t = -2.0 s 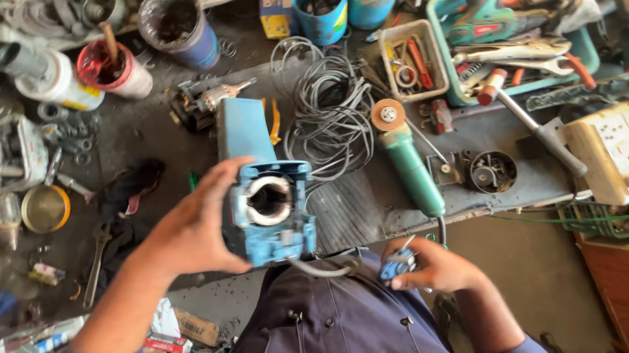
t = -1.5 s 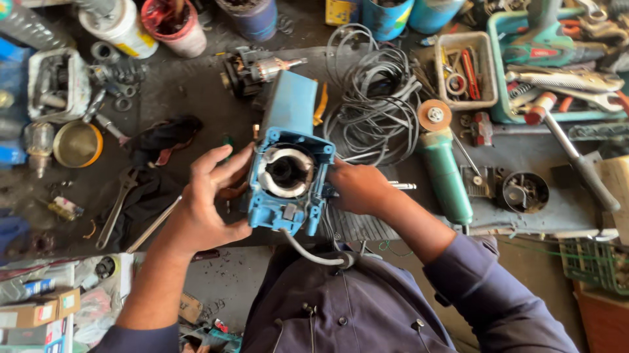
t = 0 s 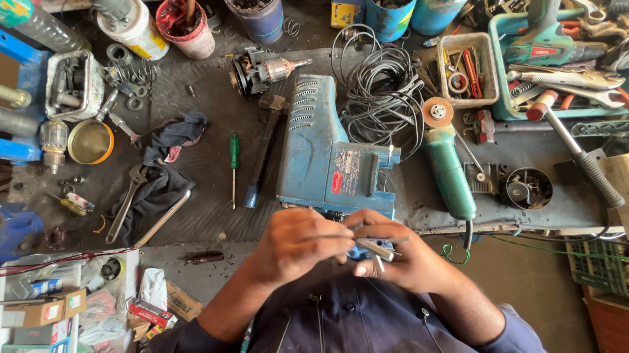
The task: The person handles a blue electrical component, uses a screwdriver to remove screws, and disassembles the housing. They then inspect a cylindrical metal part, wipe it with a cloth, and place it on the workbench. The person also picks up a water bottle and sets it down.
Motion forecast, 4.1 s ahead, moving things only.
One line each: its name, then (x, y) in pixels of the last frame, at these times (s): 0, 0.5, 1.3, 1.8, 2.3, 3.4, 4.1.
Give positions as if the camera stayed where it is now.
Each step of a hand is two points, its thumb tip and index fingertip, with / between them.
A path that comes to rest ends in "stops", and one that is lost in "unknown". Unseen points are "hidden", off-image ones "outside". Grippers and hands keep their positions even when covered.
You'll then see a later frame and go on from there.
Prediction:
hex key set in blue holder: (371, 252) (358, 273) (364, 266) (360, 259) (356, 254) (349, 256) (353, 193)
long silver hex key: (354, 238) (315, 246) (344, 247) (360, 243) (362, 235) hidden hidden
left hand: (339, 247)/(343, 240) (277, 247)/(264, 248) (310, 249)/(295, 244) (347, 243)/(344, 230) (366, 243)/(360, 234) (359, 225)/(372, 203) (348, 209)/(353, 191)
right hand: (354, 280)/(345, 254) (373, 324)/(338, 263) (363, 317)/(341, 262) (346, 284)/(349, 254) (343, 277)/(340, 256) (340, 277)/(343, 255) (379, 198)/(357, 191)

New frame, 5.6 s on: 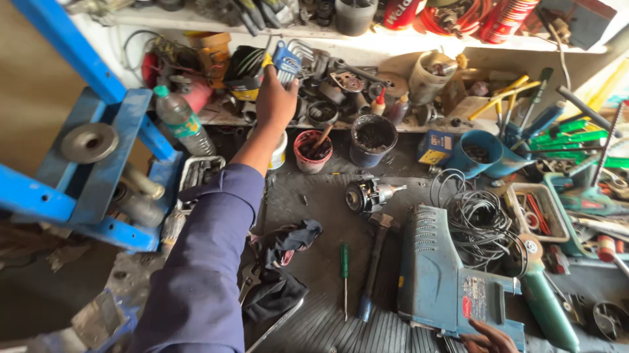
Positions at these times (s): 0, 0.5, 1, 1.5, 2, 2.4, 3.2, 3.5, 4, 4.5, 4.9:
blue power tool housing: (447, 279) (447, 279) (447, 279) (447, 279) (447, 279) (458, 286) (455, 277) (453, 277) (481, 324) (485, 317) (502, 295)
left hand: (297, 80)/(273, 66) (298, 71)/(270, 55) (300, 83)/(277, 62) (429, 300)/(428, 270) (463, 295)/(449, 256) (449, 286)/(420, 257) (433, 310)/(412, 285) (426, 277)/(410, 263) (479, 314)/(428, 297) (461, 316)/(457, 315) (412, 321)/(398, 306)
right hand: (467, 326)/(475, 306) outside outside outside/(532, 347) (535, 332)/(562, 300) (536, 317)/(551, 286) (472, 306)/(491, 267) (458, 310)/(490, 266) outside/(527, 323) outside/(556, 333) (543, 338)/(566, 277)

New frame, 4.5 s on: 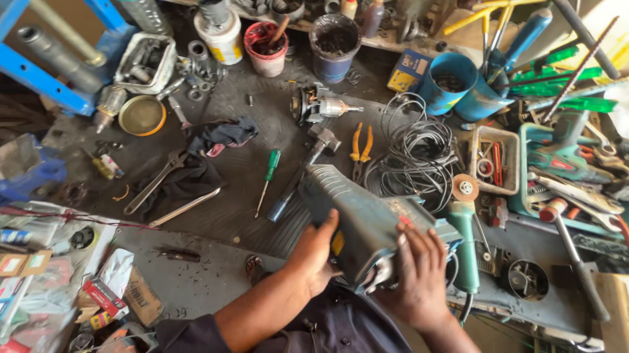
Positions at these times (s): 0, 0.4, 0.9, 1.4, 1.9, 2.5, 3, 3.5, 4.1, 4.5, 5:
blue power tool housing: (366, 226) (378, 197) (323, 213) (368, 197) stops
black cloth: (185, 186) (185, 186) (185, 186) (201, 175) (255, 170) (283, 178) stops
dark rag with pink patch: (221, 135) (221, 135) (221, 135) (221, 135) (221, 135) (221, 135) (221, 135) (221, 135) (221, 135) (221, 135) (234, 135)
left hand: (333, 213)/(342, 219) (292, 214)/(278, 194) (221, 183)/(224, 176) (170, 186)/(168, 161) (169, 169)/(174, 152) (160, 200)/(163, 191) (109, 201)/(93, 181) (40, 197)/(32, 159) (39, 182)/(44, 140) (118, 141)/(129, 109) (217, 126)/(220, 123)
right hand: (370, 284)/(400, 233) (387, 236)/(431, 180) (331, 250)/(366, 190) (363, 219)/(381, 175) (290, 231)/(311, 217) (232, 230)/(242, 208) (225, 226)/(242, 200) (208, 230)/(221, 210) (213, 238)/(222, 221) (220, 244)/(228, 227) (252, 248)/(256, 227)

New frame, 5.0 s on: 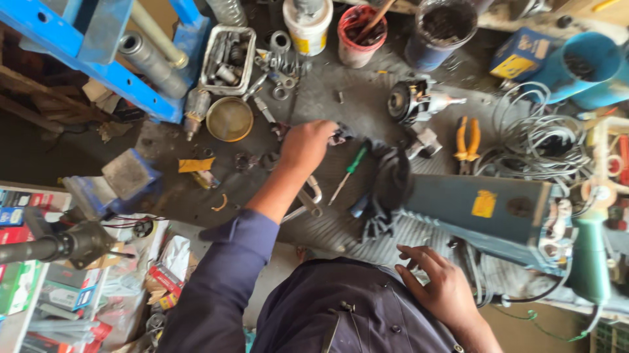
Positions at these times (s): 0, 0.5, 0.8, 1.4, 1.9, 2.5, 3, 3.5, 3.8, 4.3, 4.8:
dark rag with pink patch: (332, 135) (447, 208) (440, 234) (358, 245) (211, 160) stops
cylindrical metal part with flange: (54, 247) (54, 247) (54, 247) (54, 247) (54, 247) (54, 247) (53, 241) (32, 245) (41, 244) (52, 243) (27, 241)
metal vise handle: hidden hidden hidden hidden hidden hidden (90, 247) (93, 259) (98, 253) (116, 262) (21, 277)
left hand: (335, 133)/(336, 129) (429, 233)/(434, 214) (464, 276)/(464, 253) (343, 264)/(329, 233) (189, 173)/(169, 161) (140, 282)/(140, 278) (88, 250)/(110, 248) (92, 247)/(106, 253) (92, 249)/(113, 255) (105, 246)/(124, 247) (17, 275)/(32, 273)
right hand: (399, 271)/(402, 248) (439, 283)/(458, 247) (485, 256)/(469, 233) (400, 218)/(326, 218) (257, 282)/(247, 248) (201, 260)/(192, 261) (103, 216)/(70, 214) (69, 218)/(48, 215) (73, 218)/(55, 215) (82, 219)/(66, 216) (58, 214)/(48, 214)

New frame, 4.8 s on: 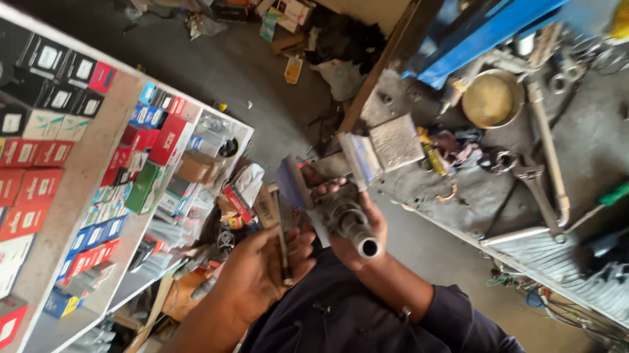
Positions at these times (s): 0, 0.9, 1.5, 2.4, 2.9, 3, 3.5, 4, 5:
cylindrical metal part with flange: (351, 222) (346, 228) (373, 238) (445, 186) (485, 197) (499, 200) (451, 179) (460, 185) (451, 184)
metal vise handle: (280, 235) (250, 246) (287, 202) hidden hidden hidden hidden hidden hidden
left hand: (276, 232)/(291, 234) (280, 221)/(266, 232) (297, 214)/(299, 227) (410, 159)/(436, 152) (413, 155)/(431, 150) (413, 155)/(435, 147) (420, 157)/(444, 151) (416, 155)/(435, 148) (414, 160)/(434, 156)
right hand: (368, 193)/(344, 185) (371, 207)/(337, 186) (383, 230)/(372, 218) (468, 215)/(447, 208) (515, 231)/(475, 205) (519, 232)/(478, 203) (478, 205)/(452, 199) (455, 221)/(505, 192) (450, 207)/(481, 203)

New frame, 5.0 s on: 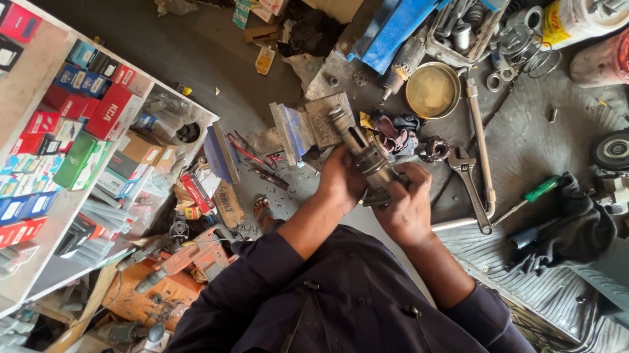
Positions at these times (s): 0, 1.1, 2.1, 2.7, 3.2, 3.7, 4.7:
cylindrical metal part with flange: (369, 159) (371, 157) (372, 157) (376, 160) (476, 206) (567, 289) (551, 262)
left hand: (349, 142)/(367, 139) (354, 146)/(374, 145) (351, 146)/(367, 140) (358, 150)/(375, 148) (375, 189)/(371, 192) (420, 125)/(418, 124) (590, 152)/(599, 140)
right hand: (373, 186)/(394, 178) (377, 194)/(401, 169) (372, 191)/(415, 165) (382, 191)/(396, 189) (497, 244)/(464, 204) (552, 263)/(516, 251) (574, 266)/(534, 233)

